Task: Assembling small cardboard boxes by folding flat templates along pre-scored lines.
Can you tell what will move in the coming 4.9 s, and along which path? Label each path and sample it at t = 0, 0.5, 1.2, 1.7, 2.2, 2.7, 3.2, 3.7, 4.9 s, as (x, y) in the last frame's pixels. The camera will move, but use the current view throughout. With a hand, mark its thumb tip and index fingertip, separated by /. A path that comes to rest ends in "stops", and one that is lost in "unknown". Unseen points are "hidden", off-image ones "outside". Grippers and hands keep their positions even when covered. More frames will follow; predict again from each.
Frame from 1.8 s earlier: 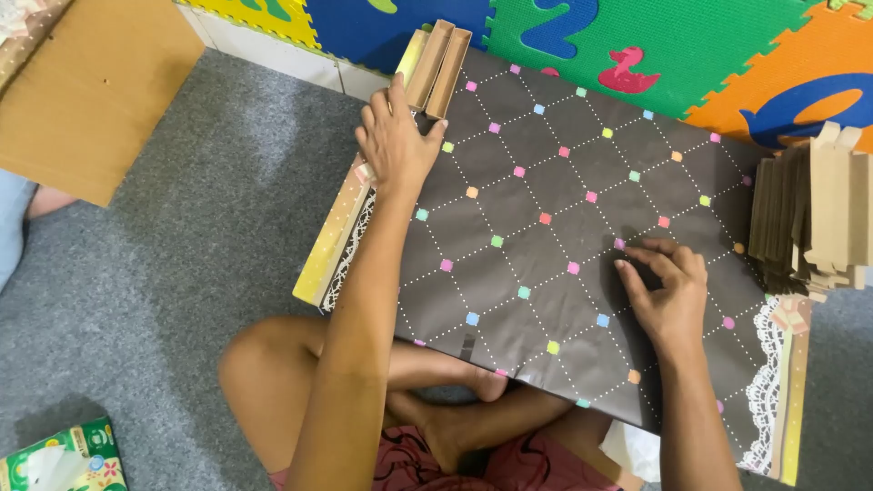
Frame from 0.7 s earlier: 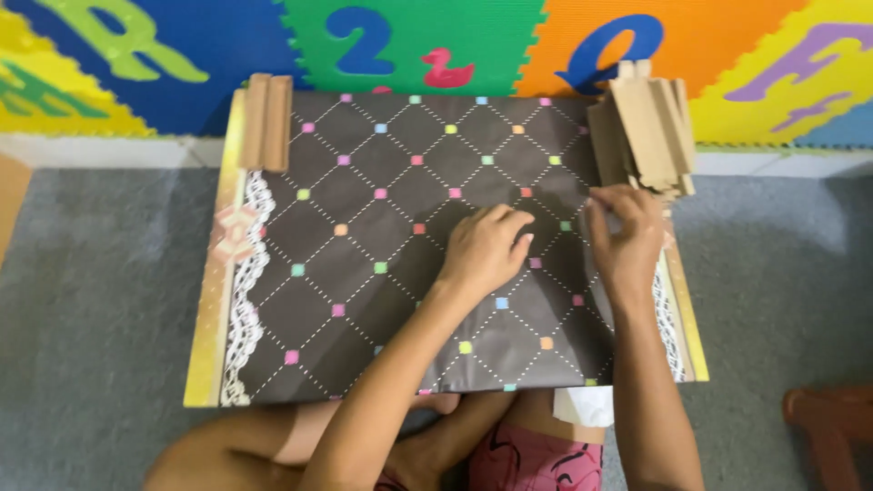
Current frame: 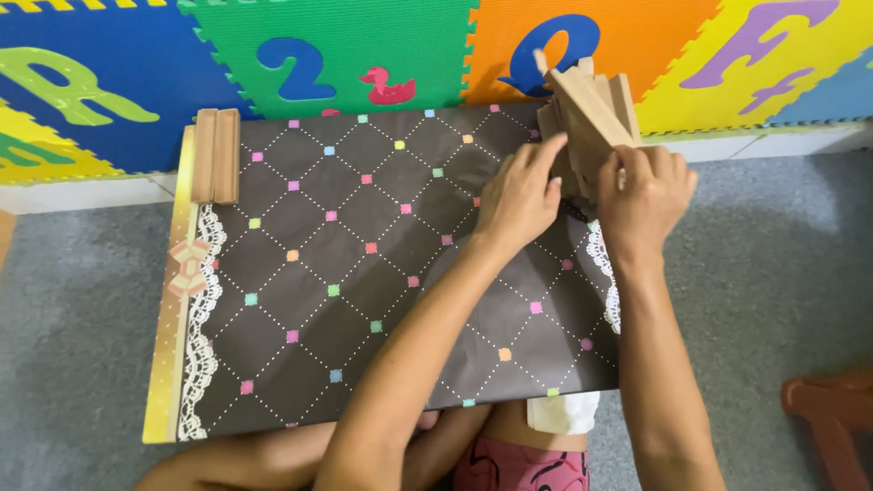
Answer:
brown cardboard box template: (589, 112) (454, 273) (413, 303) (408, 315) (399, 324) (409, 321) (411, 321) (418, 318) (414, 328)
left hand: (553, 183)/(561, 138) (442, 292)/(444, 286) (427, 334)/(428, 326) (417, 330)/(416, 320) (426, 368)/(426, 336) (417, 373)/(413, 340) (425, 365)/(418, 333) (442, 364)/(425, 334) (423, 334)/(427, 314)
right hand: (616, 158)/(616, 153) (519, 293)/(518, 289) (449, 330)/(445, 322) (449, 328)/(446, 320) (439, 356)/(427, 333) (463, 359)/(453, 330) (452, 361)/(439, 333) (460, 350)/(453, 325) (457, 335)/(435, 316)

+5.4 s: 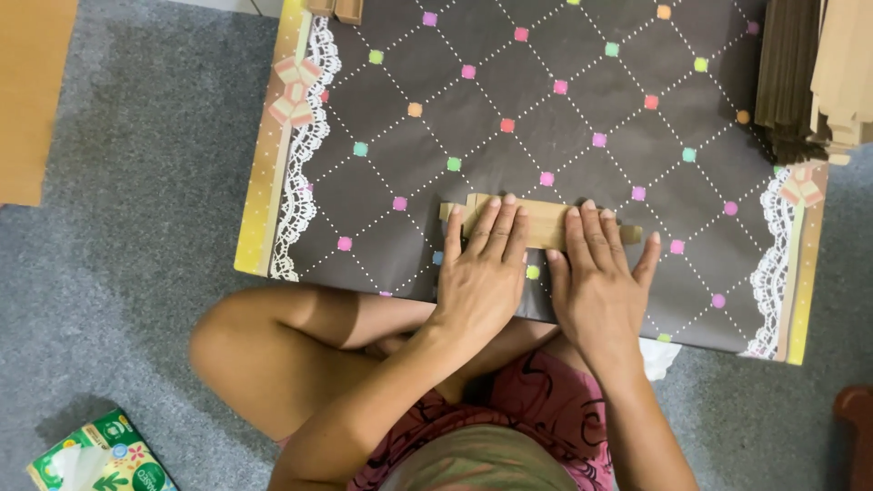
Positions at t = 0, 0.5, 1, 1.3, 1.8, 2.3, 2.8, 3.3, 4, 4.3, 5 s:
brown cardboard box template: (543, 224) (537, 222) (540, 219) (539, 214) (545, 221) (544, 227) (547, 230) (544, 240) stops
left hand: (518, 250)/(521, 211) (521, 246)/(524, 208) (523, 239)/(529, 203) (522, 243)/(526, 202) (525, 236)/(530, 228) (515, 245)/(517, 247) (534, 209)/(542, 201) (521, 231)/(533, 221) (527, 246)/(539, 213) (531, 243)/(537, 214) (524, 251)/(535, 218)
right hand: (552, 250)/(573, 207) (535, 246)/(551, 202) (537, 242)/(544, 201) (534, 248)/(543, 200) (566, 241)/(576, 219) (583, 219)/(583, 210) (574, 215)/(573, 209) (565, 240)/(563, 229) (566, 236)/(565, 228) (559, 239)/(554, 230) (557, 256)/(568, 224)

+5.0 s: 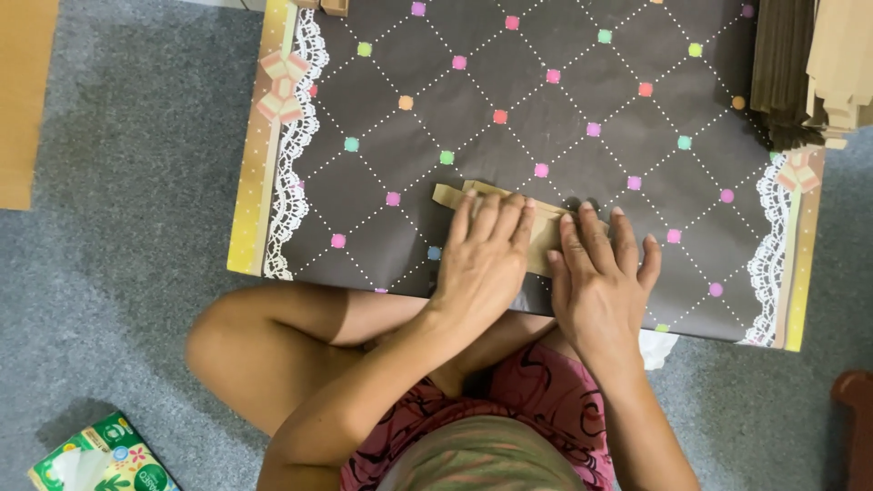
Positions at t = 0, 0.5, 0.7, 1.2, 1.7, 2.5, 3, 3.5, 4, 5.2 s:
left hand: (521, 242)/(530, 208) (527, 242)/(537, 200) (530, 245)/(539, 203) (521, 248)/(533, 206) (522, 247)/(530, 207) (507, 247)/(518, 203) (500, 224)/(513, 211) (506, 226)/(509, 227) (524, 267)/(531, 229) (520, 275)/(518, 227)
right hand: (553, 246)/(564, 214) (538, 252)/(545, 214) (546, 246)/(547, 209) (537, 245)/(542, 210) (536, 243)/(548, 207) (520, 278)/(550, 213) (560, 244)/(564, 230) (563, 240)/(553, 233) (538, 262)/(551, 232) (530, 273)/(547, 233)

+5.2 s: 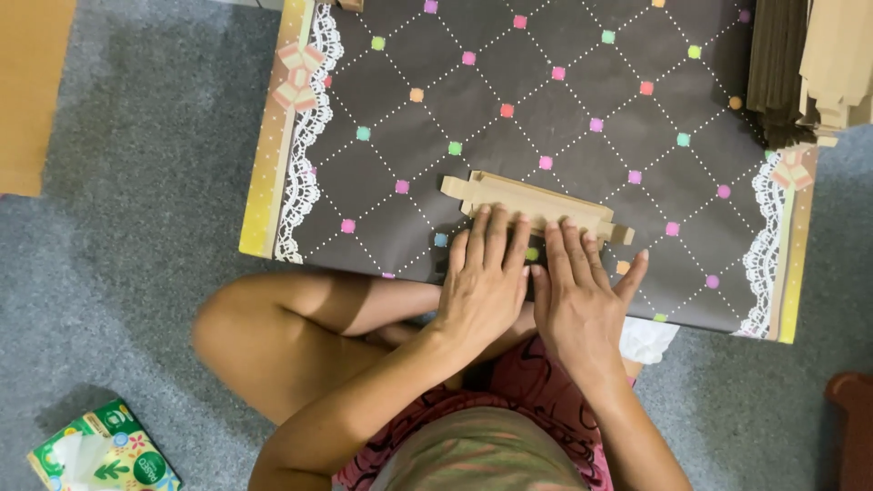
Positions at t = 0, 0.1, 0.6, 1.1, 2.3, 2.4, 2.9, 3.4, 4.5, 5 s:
left hand: (525, 262)/(524, 213) (526, 261)/(515, 213) (527, 262)/(519, 211) (523, 254)/(530, 214) (521, 222)/(538, 195) (521, 229)/(535, 201) (533, 238)/(552, 207) (533, 242)/(543, 188) (541, 235)/(555, 233) (530, 237)/(538, 233)
right hand: (535, 259)/(553, 220) (535, 257)/(545, 217) (528, 257)/(535, 215) (541, 255)/(539, 217) (752, 298)/(766, 226) (824, 301)/(857, 252) (611, 246)/(613, 224) (545, 242)/(555, 193) (588, 202)/(587, 190) (595, 211)/(598, 188)

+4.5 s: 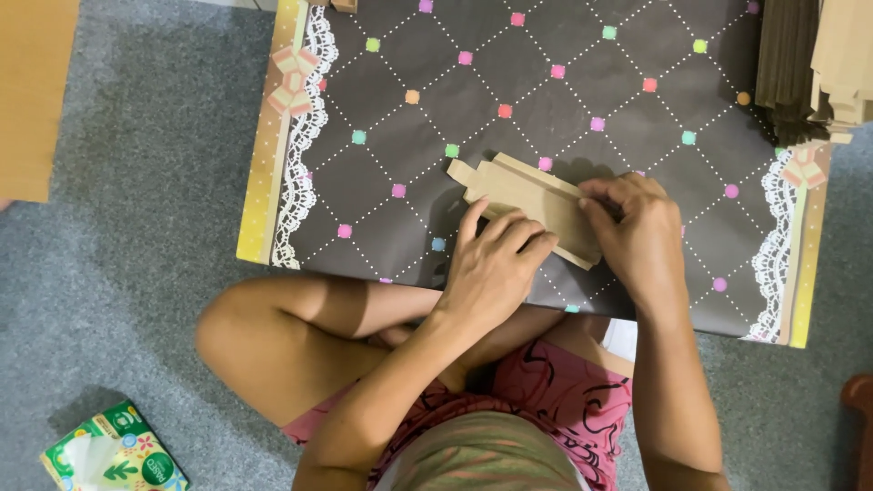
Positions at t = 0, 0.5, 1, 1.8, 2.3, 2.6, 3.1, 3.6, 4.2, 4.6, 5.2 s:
brown cardboard box template: (537, 209) (543, 203) (544, 220) (573, 191) stops
left hand: (537, 241)/(552, 239) (527, 243)/(535, 239) (554, 288)/(561, 261) (519, 264)/(535, 251) (542, 257)/(542, 246) (545, 260)/(546, 241) (544, 264)/(546, 244) (533, 249)/(538, 247) (540, 241)/(541, 242) (536, 244)/(548, 236) (543, 240)/(549, 240)
right hand: (587, 206)/(586, 193) (594, 214)/(596, 191) (588, 221)/(574, 211) (569, 302)/(566, 255) (550, 258)/(560, 249) (546, 254)/(573, 231) (547, 257)/(550, 226) (553, 254)/(551, 230) (547, 252)/(554, 243) (546, 286)/(554, 244) (557, 260)/(561, 249)

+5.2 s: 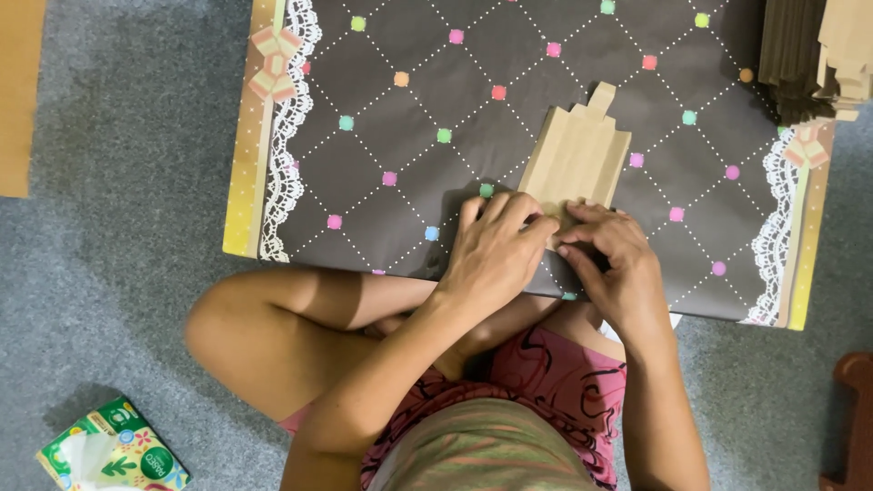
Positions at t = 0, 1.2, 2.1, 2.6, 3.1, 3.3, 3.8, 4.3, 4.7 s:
brown cardboard box template: (573, 170) (576, 175) (553, 191) (547, 177) (551, 170) (551, 169) (550, 162) stops
left hand: (542, 229)/(548, 228) (531, 214)/(542, 194) (489, 230)/(512, 214) (509, 251)/(516, 215) (514, 235)/(532, 224) (516, 233)/(528, 225) (512, 231)/(527, 225) (541, 245)/(540, 215) (550, 220)/(545, 210)
right hand: (556, 249)/(561, 237) (585, 231)/(590, 178) (587, 206)/(570, 208) (569, 274)/(542, 249) (549, 267)/(555, 235) (538, 269)/(552, 233) (545, 229)/(554, 221) (538, 214)/(560, 195) (554, 216)/(556, 205)

